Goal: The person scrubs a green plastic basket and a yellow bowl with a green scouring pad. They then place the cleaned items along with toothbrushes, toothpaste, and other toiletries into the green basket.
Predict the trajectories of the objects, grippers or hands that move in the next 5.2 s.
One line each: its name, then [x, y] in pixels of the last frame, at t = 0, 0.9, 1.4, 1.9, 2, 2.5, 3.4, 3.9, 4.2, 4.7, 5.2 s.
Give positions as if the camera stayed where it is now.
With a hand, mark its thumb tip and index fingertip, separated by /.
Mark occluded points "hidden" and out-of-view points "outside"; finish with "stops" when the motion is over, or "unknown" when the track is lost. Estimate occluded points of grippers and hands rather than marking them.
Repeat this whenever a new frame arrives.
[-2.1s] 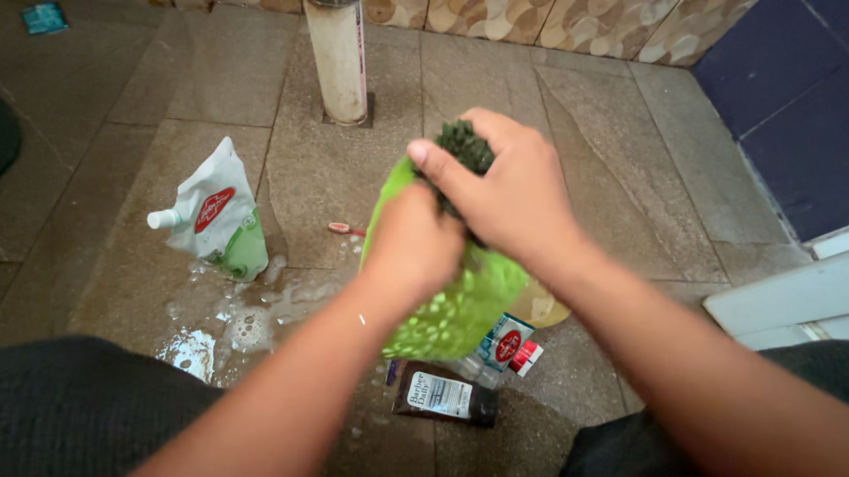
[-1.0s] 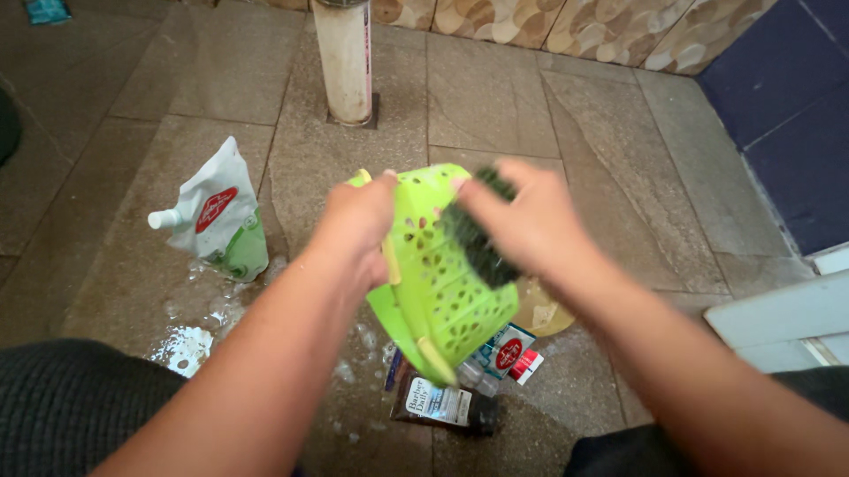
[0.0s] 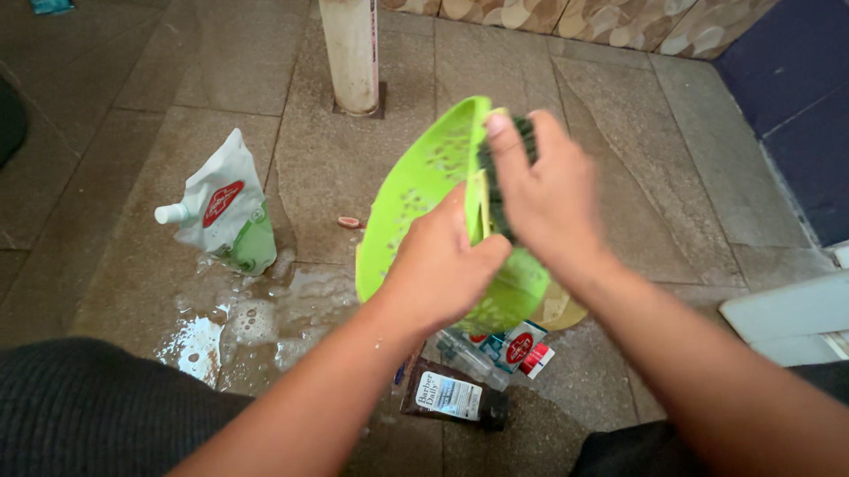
green plastic basket: [444, 212] [508, 263] [438, 235] [263, 257] [262, 267] [243, 284] stops
green scouring pad: [507, 166] [544, 175] [480, 206] [479, 256] [471, 249] [419, 242] stops
steel wool scrubber: [682, 329] [682, 329] [682, 329] [682, 329] [682, 329] [682, 329] [537, 142] [393, 119] [385, 103] [373, 80] [383, 93]
white and green soap refill pouch: [223, 205] [223, 205] [223, 205] [192, 167] [168, 163] [172, 183] stops
left hand: [504, 245]/[498, 192] [497, 234]/[512, 212] [442, 199]/[443, 190] [352, 277]/[337, 250] [358, 286]/[337, 237] [436, 297]/[415, 248] [388, 266]/[367, 239] [379, 253]/[358, 232] [390, 252]/[368, 230] stops
right hand: [501, 119]/[524, 139] [524, 128]/[543, 147] [469, 175]/[490, 182] [477, 231]/[486, 239] [474, 230]/[484, 230] [569, 233]/[572, 227] [555, 152]/[559, 145] [417, 145]/[410, 130] [389, 93]/[383, 84] [405, 103]/[396, 95] [411, 119]/[402, 111]

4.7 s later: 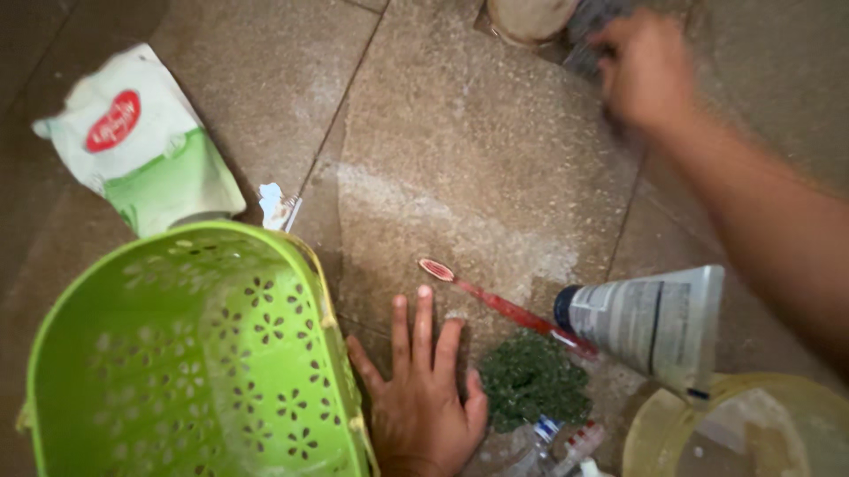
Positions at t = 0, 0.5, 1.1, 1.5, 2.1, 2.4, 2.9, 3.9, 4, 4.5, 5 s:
steel wool scrubber: [593, 33] [592, 76] [588, 172] [646, 42] outside [581, 104] [534, 150] [598, 93] [711, 113] outside outside
left hand: [471, 380]/[451, 324] [476, 382]/[456, 324] [453, 392]/[442, 328] [435, 353]/[444, 323] [455, 361]/[457, 332] [444, 354]/[451, 321] [443, 369]/[458, 327] [465, 471]/[451, 316] outside/[460, 319] outside/[457, 323] outside/[493, 409]
right hand: [608, 71]/[599, 50] [603, 108]/[593, 86] [580, 198]/[561, 176] [634, 89]/[623, 53] [690, 46]/[682, 14] [612, 143]/[584, 115] [562, 179]/[535, 152] [625, 127]/[598, 94] [710, 154]/[688, 117] outside outside

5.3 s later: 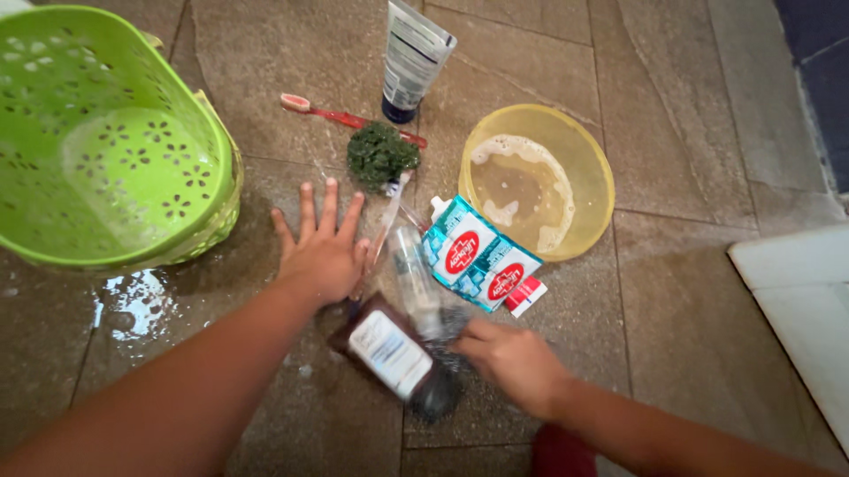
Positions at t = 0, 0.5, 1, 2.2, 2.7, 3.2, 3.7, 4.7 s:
green scouring pad: [381, 155] [381, 155] [381, 155] [508, 198] [479, 195] [562, 140] [604, 141] [646, 99]
yellow plastic bowl: [537, 183] [537, 183] [537, 183] [540, 173] [537, 184] [522, 191] [534, 166] [528, 145]
steel wool scrubber: [451, 331] [408, 320] [464, 328] [559, 387] stops
brown Barber Daily tube: [394, 356] [428, 375] stops
small clear bottle: [414, 276] [402, 259] stops
left hand: [367, 244]/[356, 195] [354, 248]/[360, 204] [349, 229]/[350, 196] [508, 253]/[510, 228] [506, 256]/[502, 252] [525, 241]/[524, 226] [567, 137]/[516, 139] [565, 108]/[484, 122]
right hand: [479, 360]/[458, 345] [431, 335]/[404, 311] [490, 349]/[471, 332] [527, 206]/[530, 200] [502, 209]/[494, 199] [576, 145]/[564, 129] [598, 76]/[608, 99] [636, 32]/[626, 45]

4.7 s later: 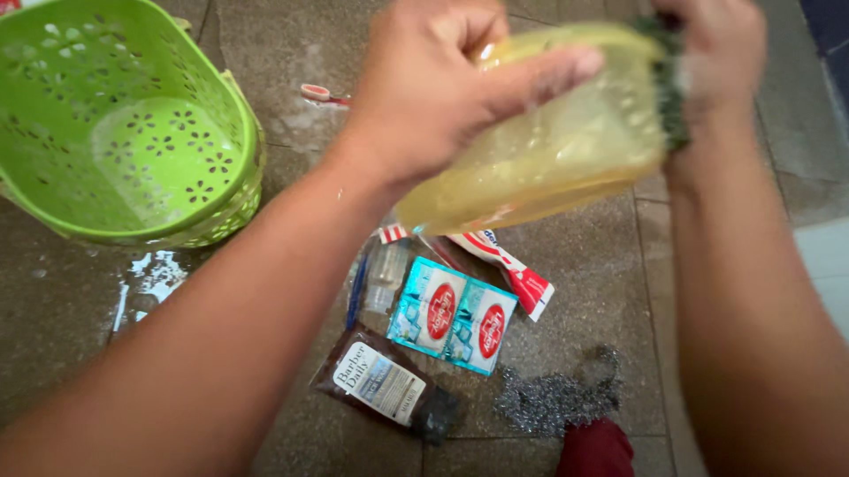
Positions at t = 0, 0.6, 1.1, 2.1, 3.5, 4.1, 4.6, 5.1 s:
green scouring pad: [667, 82] [673, 77] [678, 73] hidden [601, 131] [693, 112] outside outside
yellow plastic bowl: [531, 135] [592, 102] [555, 147] [497, 187] [532, 210] [590, 116] [811, 32] [839, 54]
left hand: [567, 91]/[478, 111] [553, 63]/[474, 92] [599, 121]/[517, 128] [447, 88]/[461, 138] [518, 125]/[482, 174] [621, 31]/[555, 79] outside/[738, 24] outside/[732, 46]
right hand: [656, 7]/[645, 22] [670, 6]/[644, 13] outside unknown

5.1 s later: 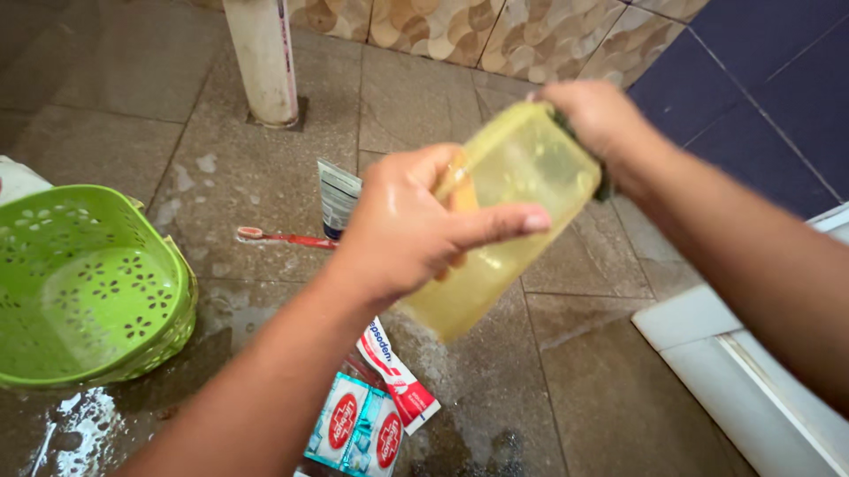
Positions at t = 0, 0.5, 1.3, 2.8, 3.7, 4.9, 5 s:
green scouring pad: [590, 159] [608, 191] [458, 206] [475, 241] [491, 228] [462, 238] [470, 227]
yellow plastic bowl: [501, 219] [512, 194] [456, 288] [441, 250] [433, 239] [437, 341] [454, 327]
left hand: [521, 222]/[486, 204] [519, 205]/[489, 184] [528, 249]/[474, 238] [352, 204]/[380, 223] [336, 191]/[364, 212] [507, 295]/[481, 279] [502, 280]/[476, 269]
right hand: [521, 87]/[515, 112] [559, 103]/[537, 116] [518, 123]/[493, 134] [483, 203]/[493, 216] [479, 202]/[487, 207] [453, 228]/[456, 227] [453, 214]/[454, 214]

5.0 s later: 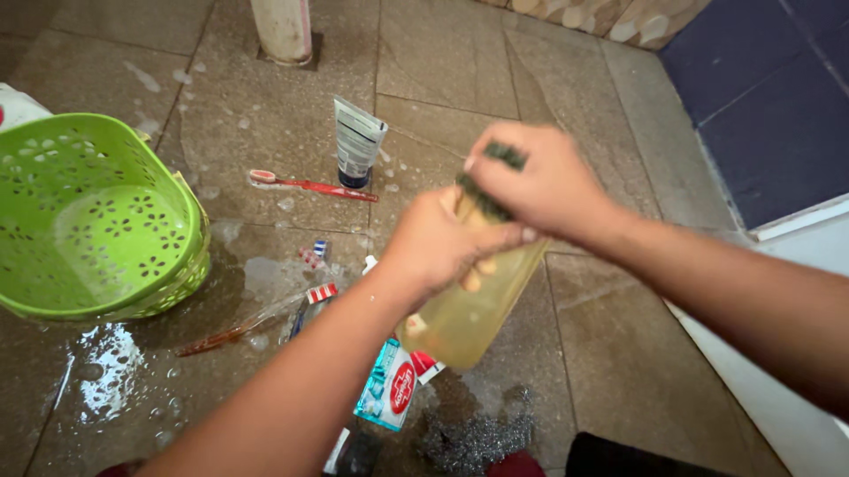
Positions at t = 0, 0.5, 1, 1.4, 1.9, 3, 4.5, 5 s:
green scouring pad: [494, 179] [475, 184] [584, 163] [512, 195] [526, 157] [527, 169] [504, 229] [539, 196]
yellow plastic bowl: [471, 285] [462, 282] [492, 213] [436, 195] [484, 224] [452, 252] [459, 255] [494, 240]
left hand: [528, 237]/[497, 226] [515, 224]/[482, 225] [422, 118]/[436, 144] [331, 149]/[360, 167] [391, 143]/[414, 170] [346, 177]/[380, 208] [444, 207]/[449, 148] [468, 221]/[452, 150]
right hand: [476, 164]/[476, 165] [474, 157]/[464, 148] [557, 107]/[535, 133] [514, 160]/[508, 145] [491, 141]/[484, 130] [494, 174]/[514, 183] [499, 217]/[482, 187] [544, 182]/[559, 158]

